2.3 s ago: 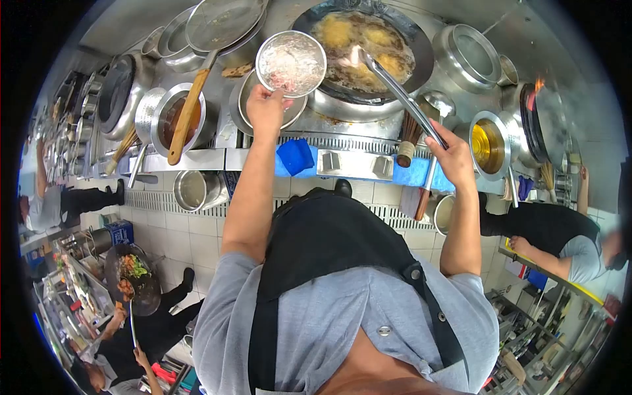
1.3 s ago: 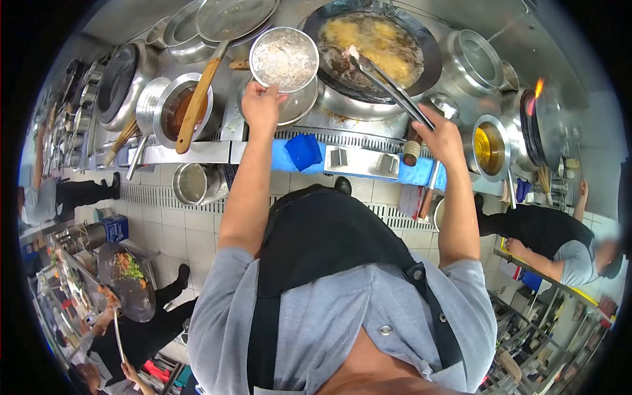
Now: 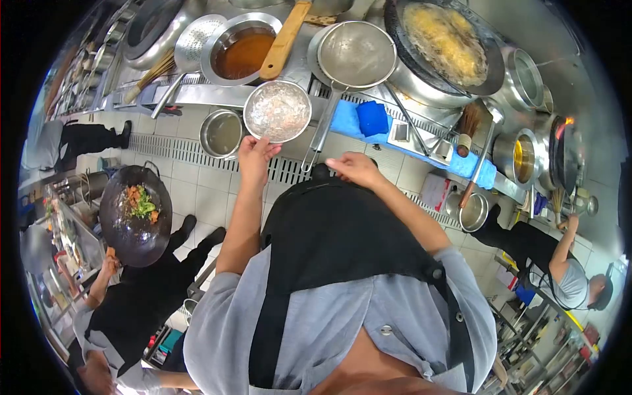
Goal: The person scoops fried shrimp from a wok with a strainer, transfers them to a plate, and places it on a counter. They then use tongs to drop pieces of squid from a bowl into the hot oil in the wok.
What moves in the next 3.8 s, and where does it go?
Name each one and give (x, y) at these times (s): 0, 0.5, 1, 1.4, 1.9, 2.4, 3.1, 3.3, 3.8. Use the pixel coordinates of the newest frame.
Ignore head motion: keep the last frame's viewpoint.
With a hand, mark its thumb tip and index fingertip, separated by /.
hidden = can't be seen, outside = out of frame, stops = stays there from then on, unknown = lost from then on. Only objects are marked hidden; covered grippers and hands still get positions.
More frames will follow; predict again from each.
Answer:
small steel bowl with flour residue: (278, 112) (273, 125) (271, 132) (265, 204) (328, 353) outside (399, 390) stops
mesh strainer with metal handle: (357, 55) (357, 55) (354, 60) (350, 62) (348, 60) (362, 89) (385, 150) hidden hidden
steel bowl of fried shrimp: hidden hidden hidden (354, 365) (354, 365) (354, 365) (354, 365) (354, 365) (368, 381)
left hand: (266, 136)/(262, 140) (264, 148)/(261, 152) (267, 161)/(266, 162) (275, 230)/(275, 230) (349, 352)/(351, 351) (412, 391)/(414, 389) outside (378, 369)/(378, 366) (384, 377)/(383, 374)
right hand: (334, 161)/(341, 165) (311, 152)/(310, 156) (338, 156)/(332, 155) (354, 162)/(346, 162) (349, 180)/(349, 188) (353, 267)/(351, 261) (370, 291)/(366, 286) (374, 293)/(371, 287) (367, 292)/(363, 287)

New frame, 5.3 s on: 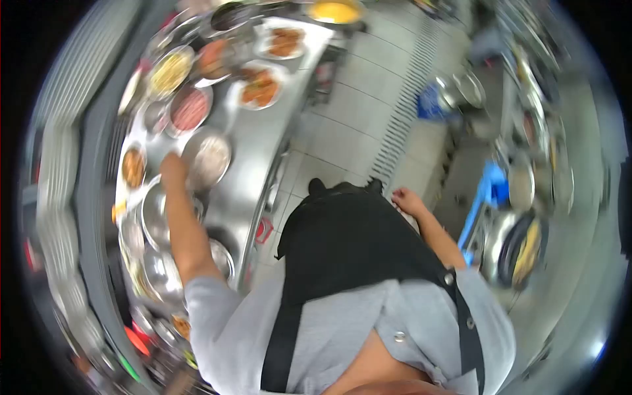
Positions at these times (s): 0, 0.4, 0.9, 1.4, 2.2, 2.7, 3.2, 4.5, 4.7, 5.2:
mesh strainer with metal handle: (521, 185) (527, 188) (536, 195) (537, 192) (559, 188) (557, 277) (546, 284) (563, 239) (571, 230) (558, 245)
mesh strainer with wooden handle: (563, 183) (563, 183) (563, 183) (563, 183) (566, 184) (562, 231) (579, 212) (562, 186) stops
left hand: (181, 158)/(177, 160) (210, 153)/(197, 157) (453, 135)/(447, 132) (512, 154)/(504, 154) (560, 154)/(556, 160) (556, 201)/(556, 200) (560, 192)/(560, 192) (450, 103)/(446, 100) (421, 84)/(420, 81) (460, 117)/(455, 115)
right hand: (392, 198)/(395, 196) (410, 219)/(410, 219) (470, 195)/(464, 194) (501, 160)/(495, 158) (528, 192)/(526, 187) (519, 264)/(520, 264) (512, 301)/(514, 304) (535, 256)/(536, 261) (540, 247)/(542, 252) (528, 267)/(530, 270)

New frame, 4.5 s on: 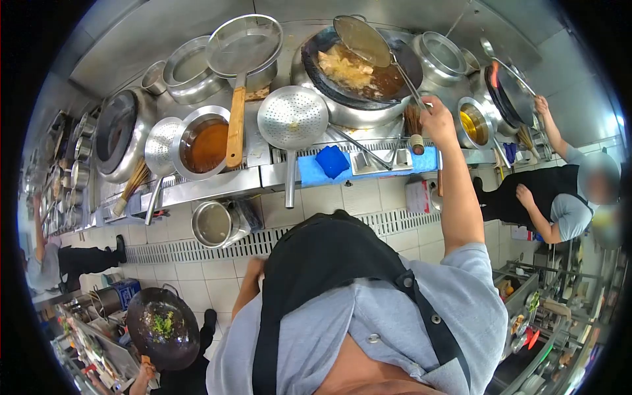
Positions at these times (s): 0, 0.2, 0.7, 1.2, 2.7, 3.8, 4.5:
mesh strainer with metal handle: (362, 41) (347, 32) (369, 45) (405, 53) (385, 42) (388, 59) (396, 68)
batch of golden fried pieces: (346, 67) (346, 67) (346, 67) (346, 67) (346, 67) (355, 60) (360, 66)
left hand: (267, 259)/(264, 261) (266, 287)/(261, 287) (283, 253)/(282, 254) (319, 267)/(319, 269) (328, 165)/(315, 164) (327, 283)/(323, 278) (294, 236)/(294, 236)
right hand: (424, 114)/(423, 102) (414, 113)/(412, 97) (426, 104)/(423, 92) (438, 96)/(435, 93) (440, 103)/(437, 92) (429, 104)/(422, 99) (444, 108)/(438, 105)

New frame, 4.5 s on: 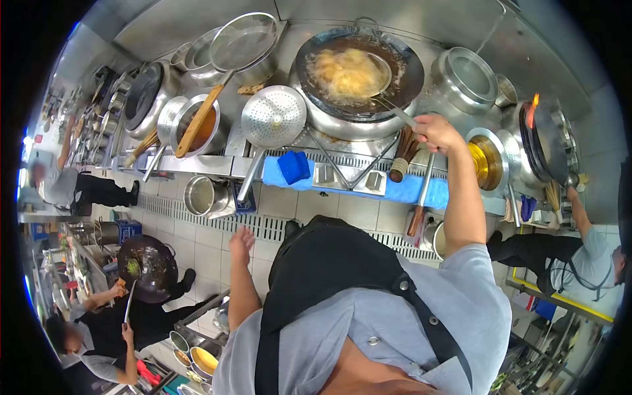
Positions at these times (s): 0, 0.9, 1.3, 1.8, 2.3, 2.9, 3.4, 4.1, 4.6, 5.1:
mesh strainer with metal handle: (361, 75) (340, 69) (314, 62) (267, 89) (380, 69) (337, 64) (436, 38) (281, 20) (240, 42) (240, 42)
batch of golden fried pieces: (347, 72) (335, 66) (306, 62) (267, 124) stops
left hand: (242, 227)/(246, 227) (266, 182)/(264, 185) (253, 181)/(251, 183) (243, 190)/(242, 191) (238, 230)/(235, 229) (353, 206)/(354, 206) (363, 206)/(365, 200) (256, 254)/(255, 255) (216, 262)/(214, 262) (249, 334)/(253, 335)
right hand: (419, 131)/(414, 126) (393, 142)/(388, 135) (349, 168)/(351, 155) (297, 187)/(301, 175) (399, 141)/(406, 130) (390, 129)/(385, 122) (452, 118)/(455, 111) (292, 89)/(286, 87) (245, 117)/(240, 127) (221, 255)/(222, 256)

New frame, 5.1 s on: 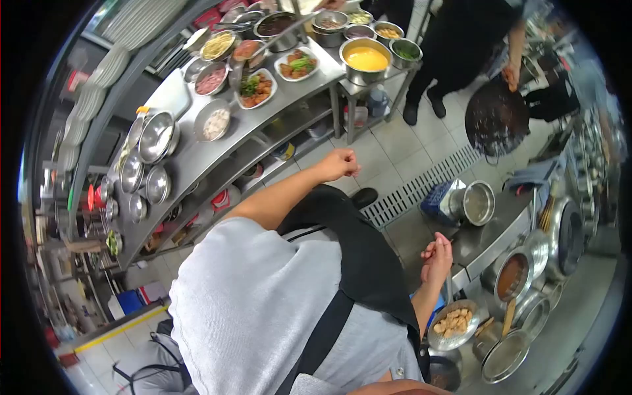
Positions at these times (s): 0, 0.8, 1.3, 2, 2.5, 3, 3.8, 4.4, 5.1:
steel tongs with dark grips: hidden hidden (257, 23) (181, 45) (268, 130) (271, 169) (346, 297) (395, 385) outside
steel bowl of battered squid: (213, 121) (213, 121) (213, 121) (213, 121) (213, 121) (215, 122) (364, 226) (421, 326) (442, 316)
left hand: (360, 165)/(355, 166) (223, 29)/(219, 27) (244, 24)/(242, 21) (192, 49)/(190, 48) (251, 184)/(251, 173) (198, 141)/(198, 142) (330, 221)/(324, 219) (411, 310)/(411, 306) (444, 296)/(444, 292)
right hand: (440, 239)/(437, 234) (345, 188)/(349, 185) (313, 186)/(320, 183) (279, 164)/(285, 157) (257, 145)/(258, 142) (257, 189)/(276, 180) (332, 314)/(351, 311) (377, 392)/(387, 394) outside

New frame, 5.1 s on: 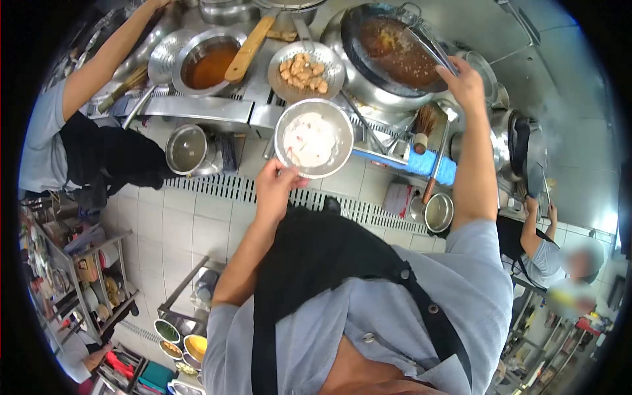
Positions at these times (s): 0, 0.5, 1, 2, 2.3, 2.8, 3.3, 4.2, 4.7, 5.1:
steel tongs with dark grips: (431, 49) (403, 111) (426, 74) (443, 78) (424, 84) (437, 44) (415, 79) (441, 19) (428, 47) (429, 20)
steel bowl of battered squid: (314, 138) (344, 108) (364, 75) (377, 76) (374, 76) (367, 72) (370, 78) (371, 62) (377, 54) (364, 63)
left hand: (296, 165)/(292, 170) (327, 133)/(320, 136) (351, 98)/(347, 101) (362, 98)/(355, 101) (359, 100)/(352, 104) (357, 92)/(351, 96) (356, 98)/(350, 102) (358, 78)/(353, 80) (361, 65)/(357, 67) (351, 77)/(346, 81)
right hand: (440, 67)/(450, 60) (422, 131)/(421, 115) (445, 87)/(441, 77) (460, 96)/(461, 80) (442, 101)/(441, 91) (450, 59)/(455, 54) (435, 94)/(430, 81) (449, 31)/(459, 26) (442, 58)/(441, 49) (438, 32)/(445, 27)

